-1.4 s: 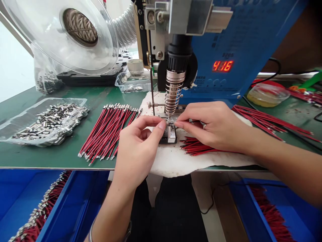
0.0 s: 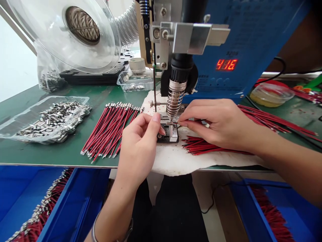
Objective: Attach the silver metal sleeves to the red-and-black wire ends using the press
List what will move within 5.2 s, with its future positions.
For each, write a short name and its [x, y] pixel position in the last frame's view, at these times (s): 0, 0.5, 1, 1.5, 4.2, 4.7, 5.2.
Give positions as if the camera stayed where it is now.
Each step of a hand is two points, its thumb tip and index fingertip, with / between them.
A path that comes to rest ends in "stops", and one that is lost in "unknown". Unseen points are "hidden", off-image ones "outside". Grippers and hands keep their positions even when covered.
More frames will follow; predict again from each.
left hand: [159, 114]/[162, 132] [159, 115]/[162, 132] [159, 115]/[161, 133] [147, 115]/[152, 140] unknown

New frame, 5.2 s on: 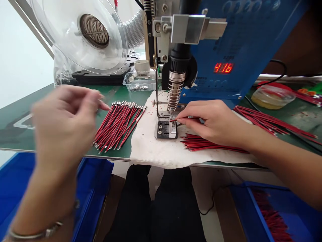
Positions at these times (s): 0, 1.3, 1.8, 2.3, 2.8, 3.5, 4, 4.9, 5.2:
silver metal sleeve: [102, 98] [169, 118] stops
left hand: [111, 102]/[114, 105] [170, 116]/[167, 118] stops

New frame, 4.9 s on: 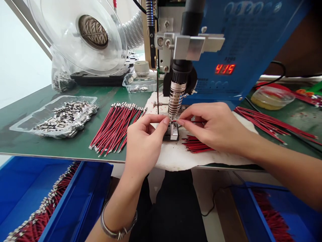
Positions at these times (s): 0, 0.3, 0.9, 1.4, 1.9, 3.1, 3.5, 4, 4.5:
red-and-black wire: [196, 122] [194, 121] [195, 121] [195, 121] [195, 121] [197, 121] [204, 129] [157, 150] [132, 127]
silver metal sleeve: [171, 121] [171, 121] [172, 121] [172, 121] [172, 122] [172, 123] [173, 127] [140, 106] [145, 109]
left hand: [170, 119]/[168, 122] [171, 117]/[168, 122] [171, 118]/[168, 124] [171, 118]/[167, 123] [167, 113]/[165, 126] [147, 202]/[148, 214] [184, 161]/[186, 153] [153, 135]/[156, 150] [134, 119]/[124, 130]
right hand: [180, 122]/[180, 125] [181, 123]/[178, 123] [182, 123]/[178, 126] [183, 122]/[179, 126] [185, 121]/[178, 128] [185, 122]/[179, 128] [186, 131]/[189, 137] [191, 140]/[197, 142] [197, 140]/[193, 138]

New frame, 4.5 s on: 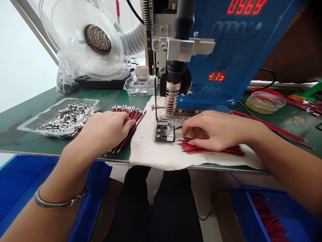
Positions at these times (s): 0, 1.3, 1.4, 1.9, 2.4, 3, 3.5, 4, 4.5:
red-and-black wire: hidden hidden hidden [195, 128] [191, 125] stops
silver metal sleeve: hidden hidden hidden [80, 97] [159, 111] [160, 118] [164, 121] stops
left hand: [133, 121]/[124, 131] [97, 106]/[85, 112] [97, 105]/[87, 115] [80, 98]/[82, 100] [157, 108]/[159, 112] [162, 117]/[159, 118] [165, 120]/[163, 122] [163, 120]/[162, 120] [163, 118]/[162, 122]
right hand: [192, 141]/[189, 139] [193, 140]/[192, 142] [192, 140]/[191, 142] [183, 133]/[184, 135] [179, 127]/[178, 130] [175, 125]/[176, 127] [176, 125]/[177, 128] [178, 127]/[179, 131] [176, 128]/[179, 132]

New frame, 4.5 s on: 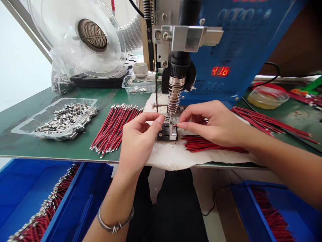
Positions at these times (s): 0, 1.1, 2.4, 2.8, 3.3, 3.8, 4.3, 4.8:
right hand: [180, 126]/[182, 130] [177, 124]/[181, 128] [177, 123]/[180, 127] [178, 123]/[182, 127] [180, 122]/[182, 126] [180, 123]/[182, 127] [182, 124]/[182, 126] [181, 124]/[173, 126]

